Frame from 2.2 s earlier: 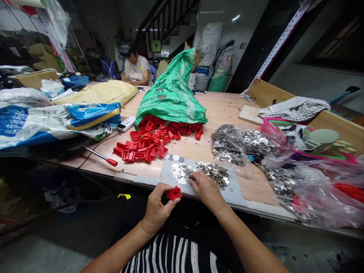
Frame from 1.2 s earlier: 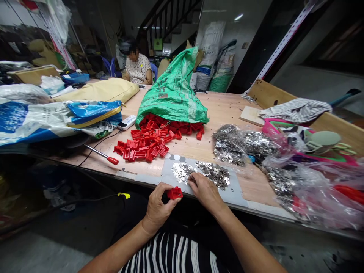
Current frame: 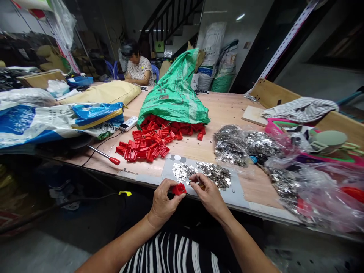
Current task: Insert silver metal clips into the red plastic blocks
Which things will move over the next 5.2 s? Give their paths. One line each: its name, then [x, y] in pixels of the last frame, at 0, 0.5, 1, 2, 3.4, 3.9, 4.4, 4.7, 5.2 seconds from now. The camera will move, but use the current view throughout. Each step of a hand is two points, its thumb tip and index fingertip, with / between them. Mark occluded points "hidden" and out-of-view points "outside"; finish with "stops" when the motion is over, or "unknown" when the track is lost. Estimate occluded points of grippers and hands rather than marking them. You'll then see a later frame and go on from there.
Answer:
small yellow-handled screwdriver: [197, 180] [195, 185] [198, 186] [198, 188] [191, 194] [191, 194] [185, 193] [184, 192] [195, 193]
left hand: [182, 192]/[179, 186] [186, 194]/[184, 188] [185, 197]/[186, 191] [186, 196]/[182, 186] [181, 190]/[184, 179] stops
right hand: [191, 181]/[190, 182] [188, 186]/[186, 183] [188, 188]/[187, 186] [192, 190]/[189, 187] [191, 195]/[185, 192] [191, 194]/[184, 192] [190, 195]/[184, 194] [188, 193]/[182, 193] [194, 194]/[190, 192]

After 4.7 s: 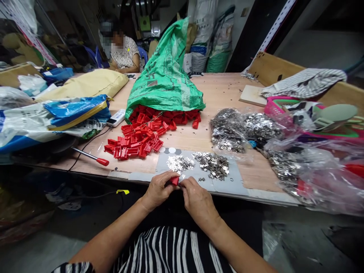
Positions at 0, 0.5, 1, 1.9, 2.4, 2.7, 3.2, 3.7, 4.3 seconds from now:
red plastic block: [175, 180] [175, 180] [174, 181] [177, 188] [179, 202] hidden hidden hidden hidden
small yellow-handled screwdriver: [181, 186] [192, 187] [192, 188] hidden hidden hidden hidden hidden hidden
left hand: [178, 185]/[181, 176] [179, 186]/[180, 176] [179, 188]/[174, 175] [173, 180]/[178, 182] [178, 195]/[178, 198] [175, 198]/[176, 194] [175, 189]/[179, 187] [162, 149]/[163, 145] [168, 162]/[165, 163]
right hand: [185, 186]/[179, 187] [191, 188]/[186, 186] [193, 188]/[188, 186] [187, 193]/[179, 178] [201, 192]/[193, 190] [211, 185]/[207, 180] [206, 179]/[204, 178] [208, 181]/[208, 179] [208, 182]/[208, 181]

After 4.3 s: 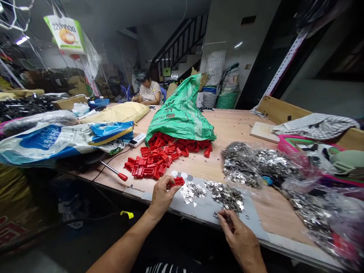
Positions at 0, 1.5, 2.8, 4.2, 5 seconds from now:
red plastic block: [179, 181] [188, 208] [193, 212] [192, 213] [198, 224]
small yellow-handled screwdriver: hidden hidden [211, 205] [209, 211] [204, 209]
dark silver metal clip: [216, 215] [194, 206] [199, 209] hidden [198, 212]
left hand: [180, 186]/[177, 187] [190, 210]/[191, 205] [195, 213]/[196, 209] [192, 214]/[195, 209] [202, 216]/[199, 220]
right hand: [219, 216]/[220, 215] [199, 208]/[196, 210] [201, 206]/[205, 210] [201, 209]/[204, 215] [202, 214]/[198, 214]

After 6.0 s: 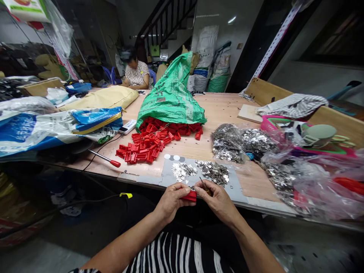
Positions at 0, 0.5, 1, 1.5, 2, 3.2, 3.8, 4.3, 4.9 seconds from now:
red plastic block: [190, 196] [192, 195] [187, 191] [187, 193] [187, 193] [187, 194] [188, 194] [189, 198] [192, 211]
small yellow-handled screwdriver: [204, 185] [206, 185] [205, 188] [202, 189] [200, 187] [202, 188] [206, 189] [204, 189] [207, 204]
left hand: [191, 189]/[190, 193] [193, 191]/[190, 193] [187, 194]/[191, 183] [186, 195]/[190, 191] [186, 195]/[188, 191] [187, 195]/[189, 191] [188, 196]/[190, 192] [192, 199]/[192, 195] [196, 214]/[197, 209]
right hand: [195, 187]/[195, 191] [197, 185]/[197, 190] [198, 188]/[200, 195] [196, 190]/[198, 196] [196, 189]/[198, 196] [196, 190]/[199, 196] [195, 191]/[198, 195] [193, 192]/[199, 195] [199, 207]/[197, 206]

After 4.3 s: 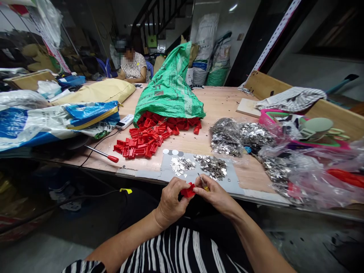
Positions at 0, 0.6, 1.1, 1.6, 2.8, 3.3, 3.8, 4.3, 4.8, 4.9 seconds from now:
red plastic block: [188, 191] [191, 203] [190, 202] [177, 187] [178, 186] [180, 184] [181, 177] stops
small yellow-handled screwdriver: [202, 182] [206, 196] [205, 194] [195, 175] [194, 179] [197, 178] [191, 184] [191, 185] [187, 183] [187, 183]
silver metal clip: hidden hidden hidden [190, 176] [183, 181] hidden hidden hidden hidden hidden
left hand: [191, 192]/[191, 188] [195, 206]/[196, 202] [195, 206]/[191, 198] [180, 191]/[176, 184] [184, 190]/[182, 181] [185, 188]/[183, 178] [182, 182]/[188, 170] [182, 183]/[187, 172] stops
right hand: [192, 186]/[197, 188] [197, 200]/[196, 199] [196, 199]/[195, 198] [189, 177]/[190, 178] [183, 181]/[186, 183] [194, 179]/[190, 179] [192, 184]/[189, 184] stops

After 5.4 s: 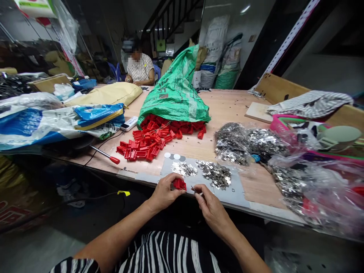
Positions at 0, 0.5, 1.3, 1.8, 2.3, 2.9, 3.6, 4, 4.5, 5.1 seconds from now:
red plastic block: [179, 184] [185, 192] hidden hidden hidden hidden hidden hidden hidden hidden
red plastic block: hidden hidden hidden hidden hidden [153, 165] [184, 187] [181, 187] [182, 192] [183, 198]
small yellow-handled screwdriver: [195, 190] hidden hidden hidden hidden hidden [204, 182] [203, 185] [193, 189] [192, 193]
dark silver metal clip: hidden hidden hidden hidden hidden [210, 185] [189, 182] [188, 183] [189, 189] [188, 191]
left hand: [186, 190]/[185, 181] [181, 188]/[182, 189] [175, 203]/[175, 196] [172, 199]/[173, 200] [151, 162]/[153, 157] [155, 169]/[153, 164] [180, 187]/[180, 179] [178, 181]/[181, 178] [180, 187]/[187, 184] [181, 188]/[186, 189]
right hand: [196, 193]/[192, 190] [192, 197]/[185, 186] [218, 193]/[217, 190] [214, 184]/[213, 182] [214, 182]/[216, 183] [212, 184]/[213, 184] [191, 182]/[191, 183] [191, 185]/[190, 186] [192, 188]/[189, 190] [191, 192]/[186, 194]

